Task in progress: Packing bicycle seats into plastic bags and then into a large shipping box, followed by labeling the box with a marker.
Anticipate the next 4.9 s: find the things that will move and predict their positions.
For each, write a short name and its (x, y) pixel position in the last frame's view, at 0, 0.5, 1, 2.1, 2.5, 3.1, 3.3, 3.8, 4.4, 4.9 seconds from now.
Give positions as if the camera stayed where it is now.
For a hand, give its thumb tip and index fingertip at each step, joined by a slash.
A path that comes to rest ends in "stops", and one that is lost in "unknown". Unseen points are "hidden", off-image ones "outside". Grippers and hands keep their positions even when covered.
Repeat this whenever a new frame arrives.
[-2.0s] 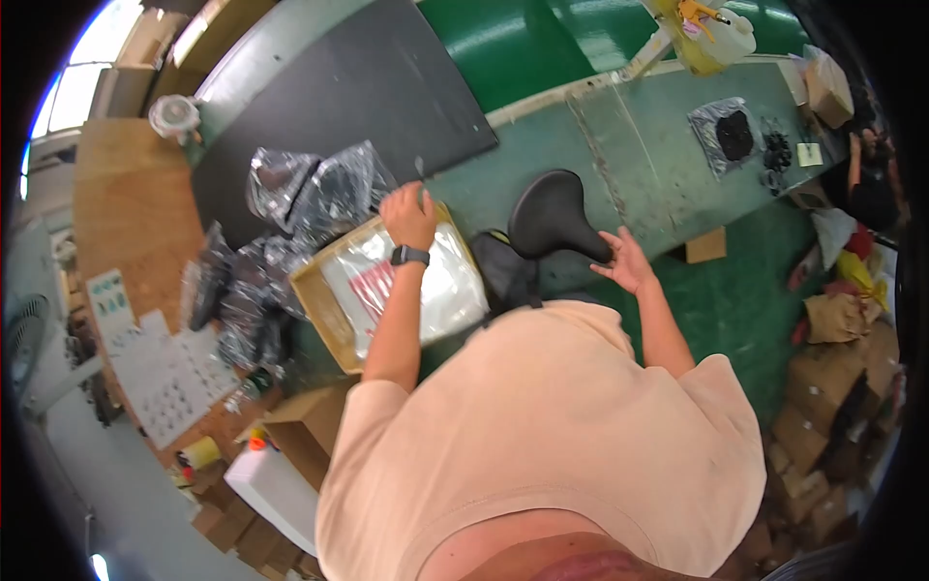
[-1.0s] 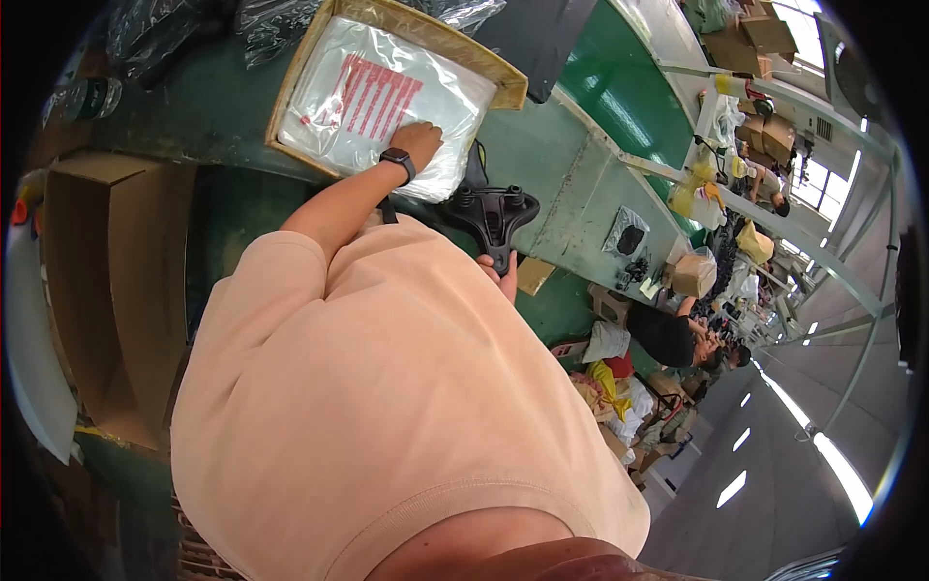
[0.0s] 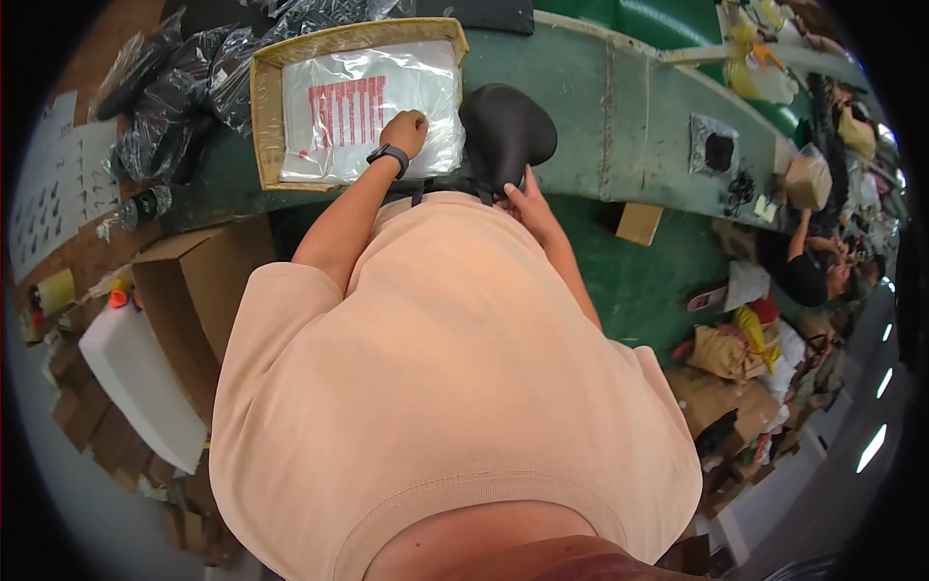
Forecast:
black bicycle seat: (508, 134) (524, 131) (517, 133) (553, 132) (536, 162) (519, 161) (514, 172) (471, 169) (562, 282) (373, 291)
clear plastic bag: (370, 113) (370, 113) (370, 113) (370, 113) (370, 113) (375, 106) (368, 111) (377, 175) (465, 302) (333, 345)
left hand: (426, 123)/(423, 122) (501, 110)/(502, 82) (521, 109)/(501, 82) (544, 92)/(527, 101) (434, 120)/(420, 121) (381, 108)/(389, 113) (360, 125)/(370, 128) (450, 225)/(457, 225) (430, 272)/(432, 277) (303, 309)/(308, 289)
right hand: (506, 185)/(526, 164) (533, 170)/(536, 151) (526, 118)/(540, 104) (539, 169)/(570, 152) (567, 175)/(532, 186) (504, 206)/(538, 177) (508, 201)/(519, 191) (499, 245)/(466, 218) (551, 349)/(530, 307) (392, 352)/(418, 296)

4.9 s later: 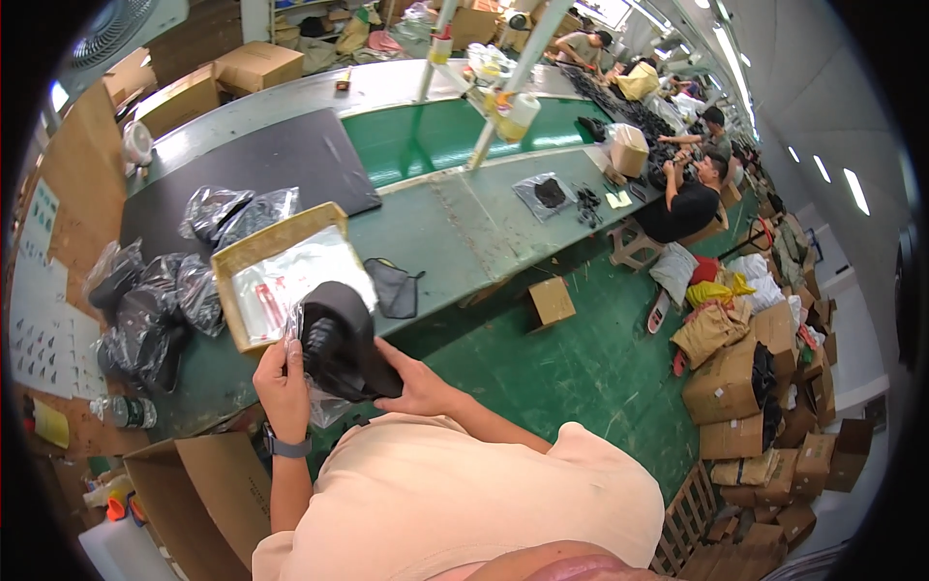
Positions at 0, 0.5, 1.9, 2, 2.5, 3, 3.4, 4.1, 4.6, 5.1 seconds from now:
black bicycle seat: (343, 343) (219, 437) (134, 494) (129, 500) hidden (204, 505) (225, 460) hidden hidden hidden
clear plastic bag: (322, 370) (189, 452) (128, 474) (123, 480) hidden (199, 508) (220, 464) hidden hidden hidden
bagged black bicycle seat: (200, 295) (200, 295) (201, 295) (207, 297) (228, 290) (213, 317) (218, 353) (154, 425) (140, 538) hidden
bagged black bicycle seat: (160, 290) (160, 290) (160, 290) (160, 290) (160, 290) (160, 290) (160, 290) (160, 290) (140, 316) (114, 403)
left hand: (293, 344)/(294, 338) (215, 452)/(203, 436) (131, 481)/(148, 473) (126, 488)/(141, 480) outside (210, 540)/(194, 535) (224, 475)/(224, 472) (155, 442)/(151, 427) (145, 516)/(149, 517) (130, 512)/(132, 523)
right hand: (382, 403)/(375, 332) (271, 479)/(239, 457) (201, 296)/(178, 269) (209, 293)/(189, 266) (239, 282)/(217, 262) (228, 329)/(218, 296) (231, 369)/(219, 330) (183, 340)/(174, 324) (138, 329)/(138, 308) (144, 435)/(147, 428)

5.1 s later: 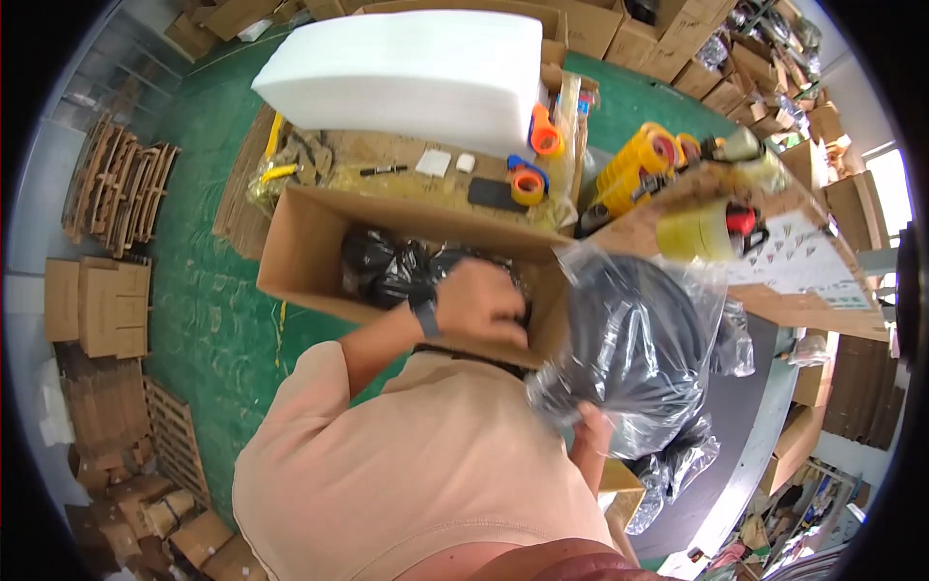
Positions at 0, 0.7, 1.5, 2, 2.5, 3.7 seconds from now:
bagged black bicycle seat: (636, 341) (618, 389) (600, 350) (527, 310) (345, 260) (361, 256)
bagged black bicycle seat: (655, 501) (655, 501) (655, 501) (649, 485) (622, 398) (396, 266)
white foam sheet: (406, 61) (409, 56) (425, 277) stops
left hand: (520, 327)/(510, 301) (444, 68)/(444, 67) (550, 376)/(554, 359) (480, 363)/(502, 344) (328, 279)/(329, 263) (366, 300)/(367, 277)
right hand: (571, 410)/(581, 379) (557, 455)/(583, 402) (639, 464)/(646, 450) (639, 490)/(644, 501) (621, 397)/(630, 374) (482, 289)/(483, 280)

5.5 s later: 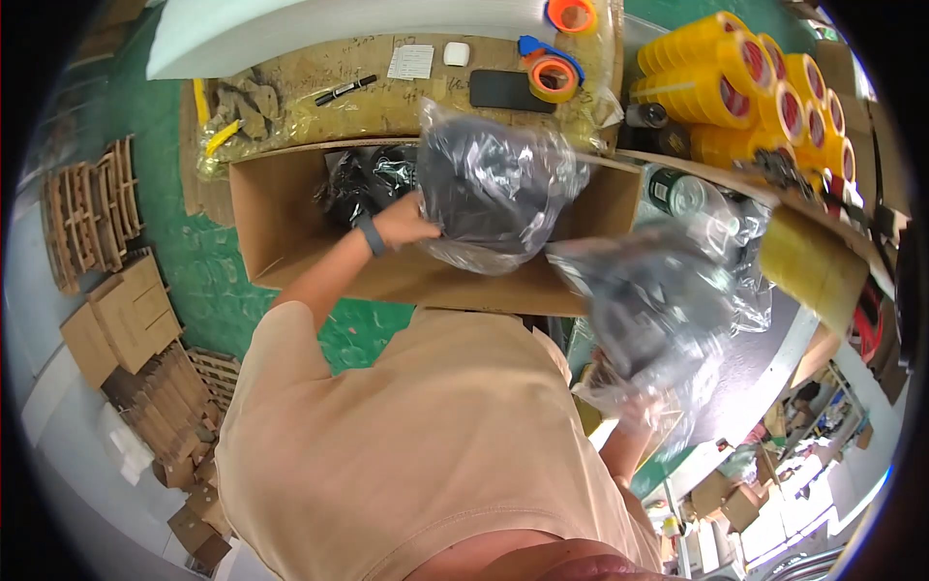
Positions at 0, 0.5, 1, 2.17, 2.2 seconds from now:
bagged black bicycle seat: (493, 186) (468, 216) (500, 197) (511, 232) (511, 232)
bagged black bicycle seat: (656, 308) (538, 211) (536, 192) stops
bagged dark bicycle seat: (707, 282) (707, 282) (707, 282) (685, 319) (685, 325)
bagged black bicycle seat: (677, 252) (677, 252) (677, 252) (682, 313) (679, 319)
left hand: (444, 236)/(459, 203) (466, 203)/(472, 202) (507, 243)/(519, 224) (646, 325)/(644, 321) (634, 338)/(636, 330)
right hand: (626, 360)/(625, 332) (533, 222)/(532, 214) (634, 264)/(644, 246) (662, 350)/(656, 344) (658, 359)/(652, 352)

